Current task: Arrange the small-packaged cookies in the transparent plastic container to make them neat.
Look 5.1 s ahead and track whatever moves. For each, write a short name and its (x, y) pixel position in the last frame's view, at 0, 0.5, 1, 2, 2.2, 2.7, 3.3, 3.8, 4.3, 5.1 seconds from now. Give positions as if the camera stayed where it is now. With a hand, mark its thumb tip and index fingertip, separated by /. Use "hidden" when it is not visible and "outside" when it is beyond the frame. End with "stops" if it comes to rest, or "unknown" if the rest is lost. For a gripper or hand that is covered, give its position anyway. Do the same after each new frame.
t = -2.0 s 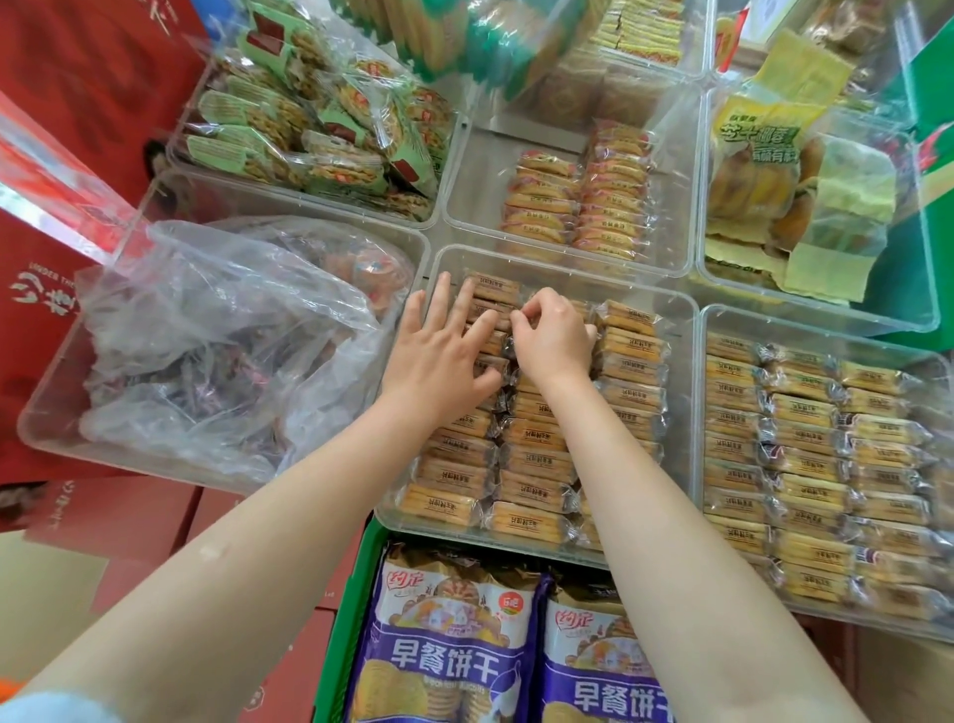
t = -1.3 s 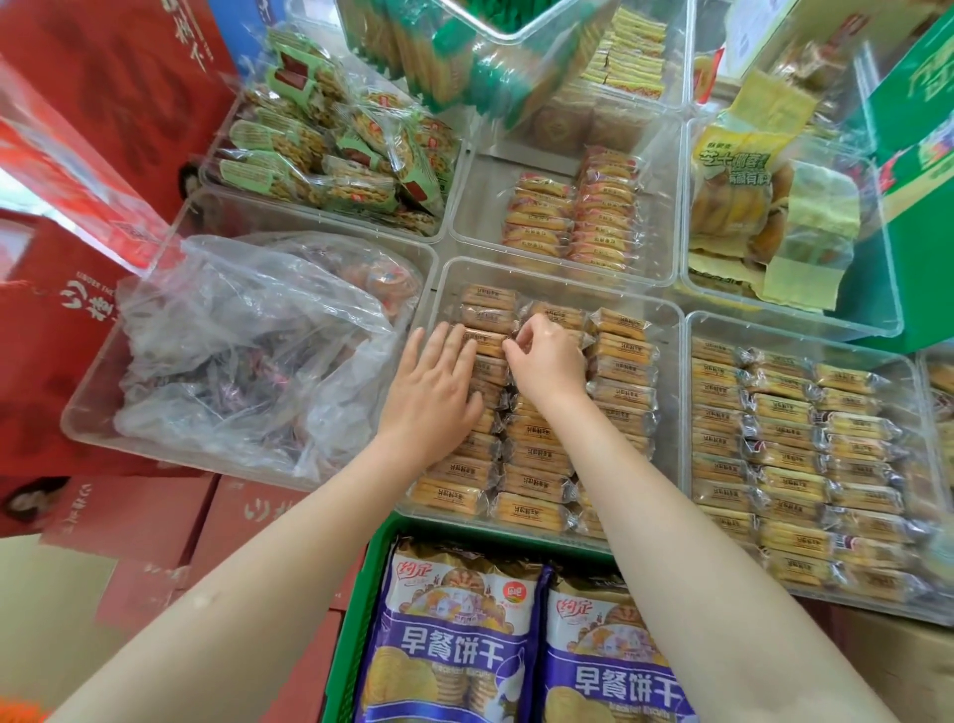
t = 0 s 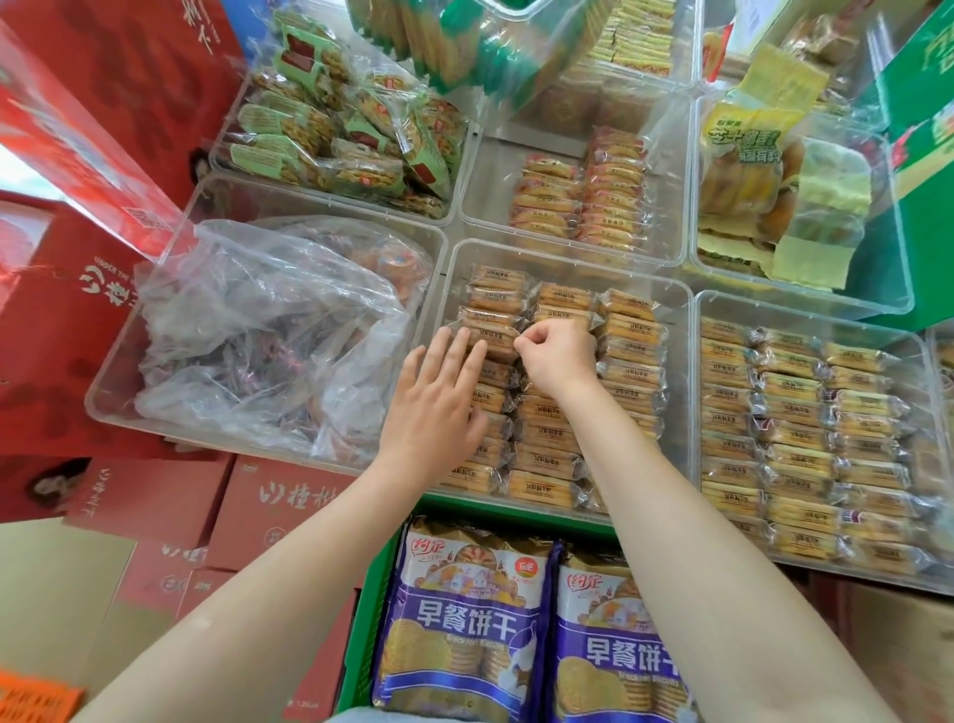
left hand: (482, 402)/(477, 337) (483, 400)/(476, 340) (487, 407)/(462, 353) (483, 444)/(468, 392) (488, 450)/(471, 395) (490, 470)/(478, 424) (480, 480)/(468, 422) (492, 475)/(468, 410) (486, 496)/(469, 460) (495, 502)/(479, 443)
right hand: (519, 335)/(513, 347) (518, 334)/(523, 341) (505, 365)/(518, 366) (501, 391)/(519, 390) (503, 386)/(510, 394) (493, 419)/(505, 404) (502, 416)/(499, 422) (498, 405)/(497, 412) (490, 441)/(507, 446) (497, 436)/(493, 445)

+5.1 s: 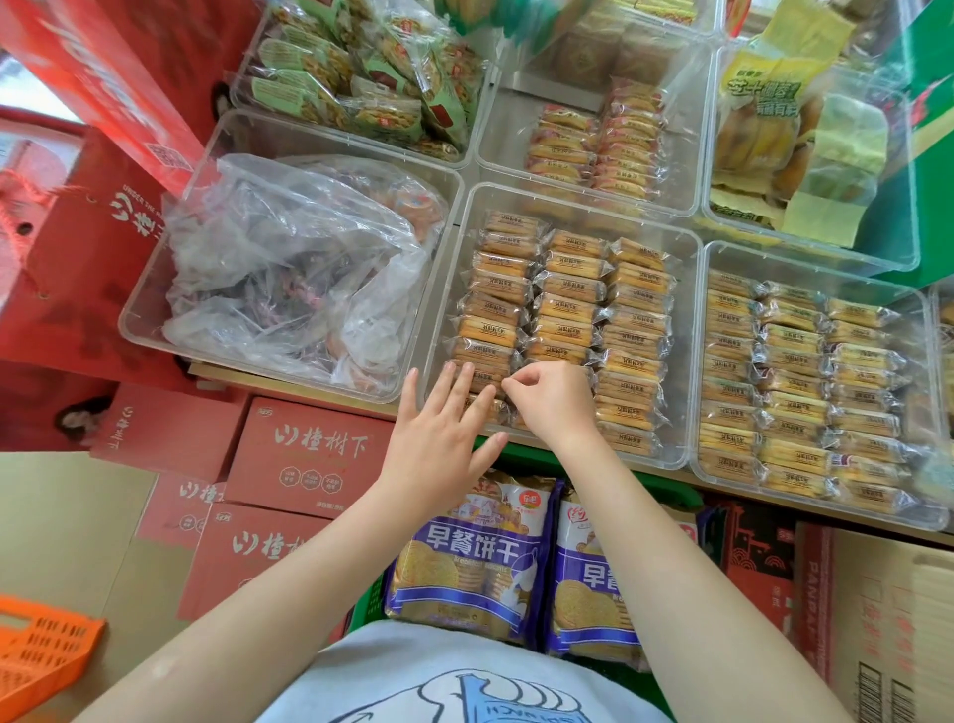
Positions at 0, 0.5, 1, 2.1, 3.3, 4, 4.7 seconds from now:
left hand: (505, 429)/(490, 380) (490, 446)/(474, 397) (489, 451)/(476, 395) (538, 326)/(523, 278) (548, 286)/(545, 248) (557, 322)/(557, 277) (549, 362)/(554, 327)
right hand: (508, 373)/(503, 383) (483, 396)/(507, 403) (489, 389)/(497, 404) (558, 319)/(567, 278) (555, 285)/(567, 250) (575, 320)/(598, 275) (583, 348)/(599, 311)

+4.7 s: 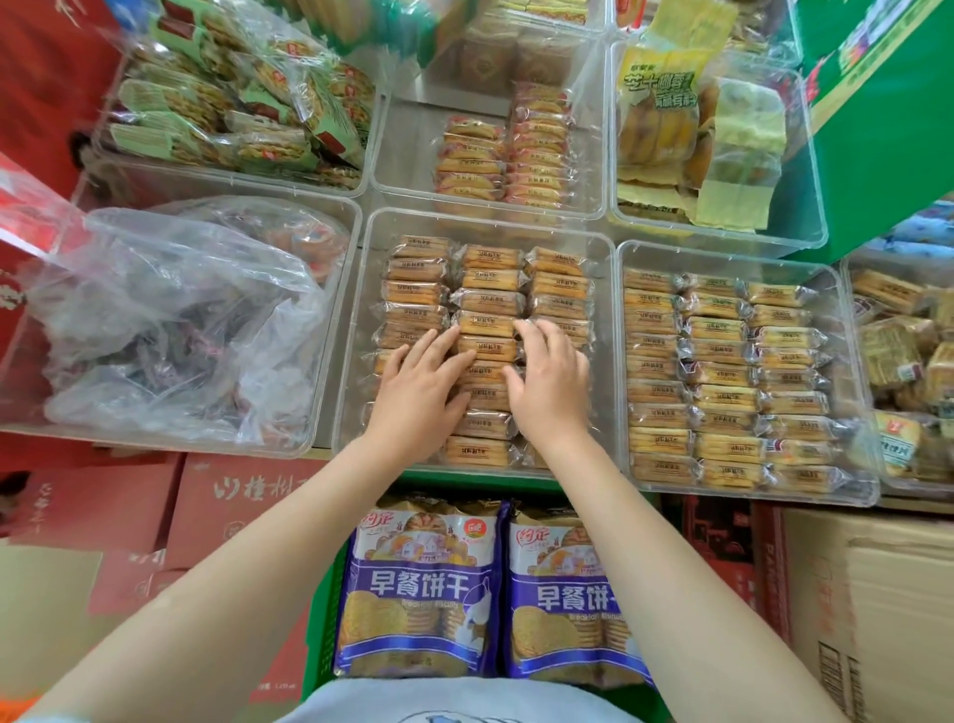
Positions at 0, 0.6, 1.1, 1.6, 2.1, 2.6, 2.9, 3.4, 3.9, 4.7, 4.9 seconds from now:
left hand: (471, 387)/(474, 348) (459, 396)/(444, 404) (444, 404)/(440, 408) (458, 414)/(438, 420) (442, 420)/(433, 429) (445, 414)/(435, 421) (450, 432)/(433, 434) (449, 431)/(440, 433) (502, 415)/(500, 365) (532, 450)/(511, 347) (530, 449)/(516, 351)
right hand: (506, 367)/(518, 326) (526, 388)/(533, 402) (512, 386)/(524, 396) (499, 412)/(515, 425) (504, 410)/(517, 421) (503, 411)/(520, 425) (504, 437)/(526, 445) (506, 441)/(517, 444) (539, 397)/(542, 388) (573, 400)/(604, 381) (572, 392)/(621, 375)

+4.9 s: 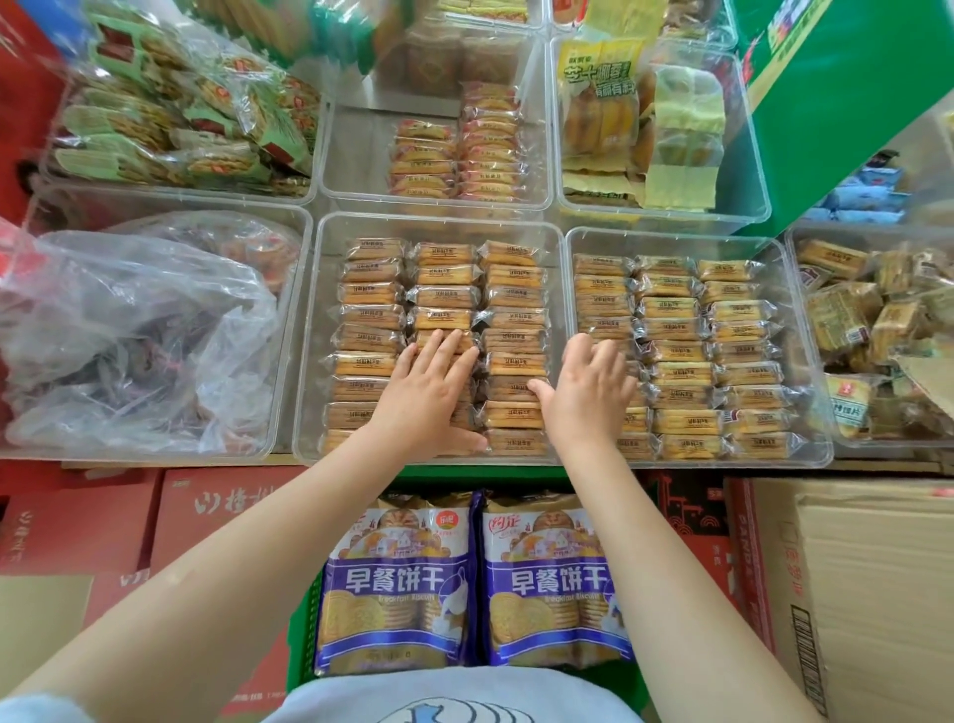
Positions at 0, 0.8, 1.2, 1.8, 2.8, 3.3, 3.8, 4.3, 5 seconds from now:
left hand: (492, 436)/(473, 342) (497, 415)/(479, 374) (504, 408)/(490, 373) (504, 421)/(492, 386) (497, 380)/(484, 380) (488, 379)/(476, 389) (484, 383)/(469, 389) (485, 372)/(475, 369) (507, 387)/(508, 337)
right hand: (531, 379)/(575, 358) (562, 407)/(554, 393) (545, 412)/(553, 397) (565, 429)/(561, 424) (555, 387)/(553, 384) (528, 388)/(547, 385) (529, 403)/(533, 381) (535, 385)/(540, 361) (528, 370)/(533, 328)

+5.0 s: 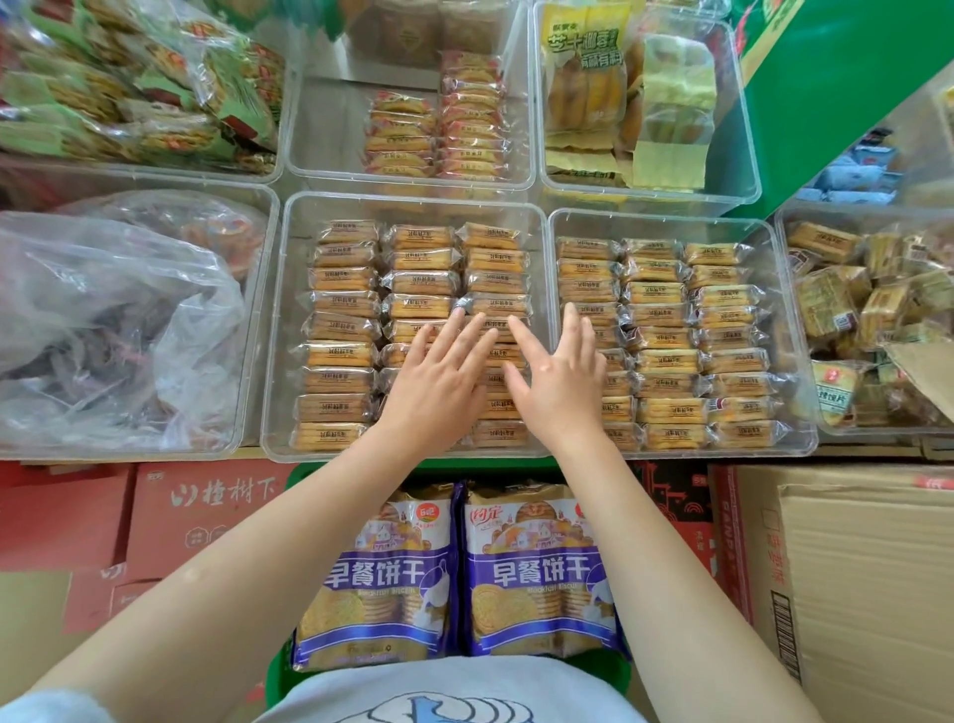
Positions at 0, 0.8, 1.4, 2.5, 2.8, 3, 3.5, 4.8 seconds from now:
left hand: (487, 376)/(489, 325) (493, 380)/(478, 321) (502, 387)/(498, 330) (519, 380)/(502, 311) (521, 381)/(503, 315) (523, 366)/(505, 300) (506, 326)/(490, 286) (500, 291)/(483, 233)
right hand: (509, 359)/(515, 315) (527, 335)/(540, 329) (539, 337)/(538, 330) (526, 325)/(520, 313) (527, 330)/(518, 314) (535, 313)/(538, 271) (520, 291)/(531, 251) (540, 247)/(534, 243)

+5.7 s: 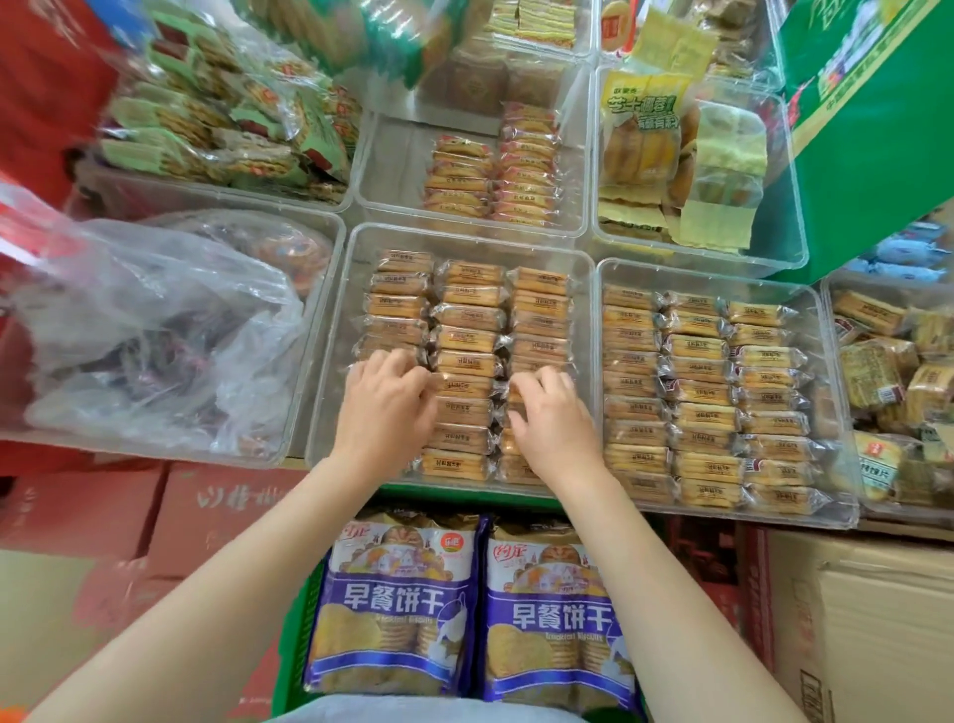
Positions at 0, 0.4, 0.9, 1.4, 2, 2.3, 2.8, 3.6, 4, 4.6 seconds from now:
left hand: (426, 394)/(423, 391) (390, 473)/(388, 471) (455, 491)/(456, 446) (629, 483)/(604, 480) (627, 475)/(607, 479) (625, 473)/(604, 474) (621, 451)/(594, 453) (616, 448)/(597, 450) (632, 472)/(597, 447) (621, 432)/(599, 418)
right hand: (513, 406)/(513, 380) (432, 463)/(452, 449) (567, 469)/(562, 443) (661, 482)/(681, 492) (679, 467)/(675, 476) (664, 469)/(672, 477) (663, 454)/(675, 460) (662, 455)/(671, 458) (653, 473)/(681, 457) (673, 429)/(670, 418)

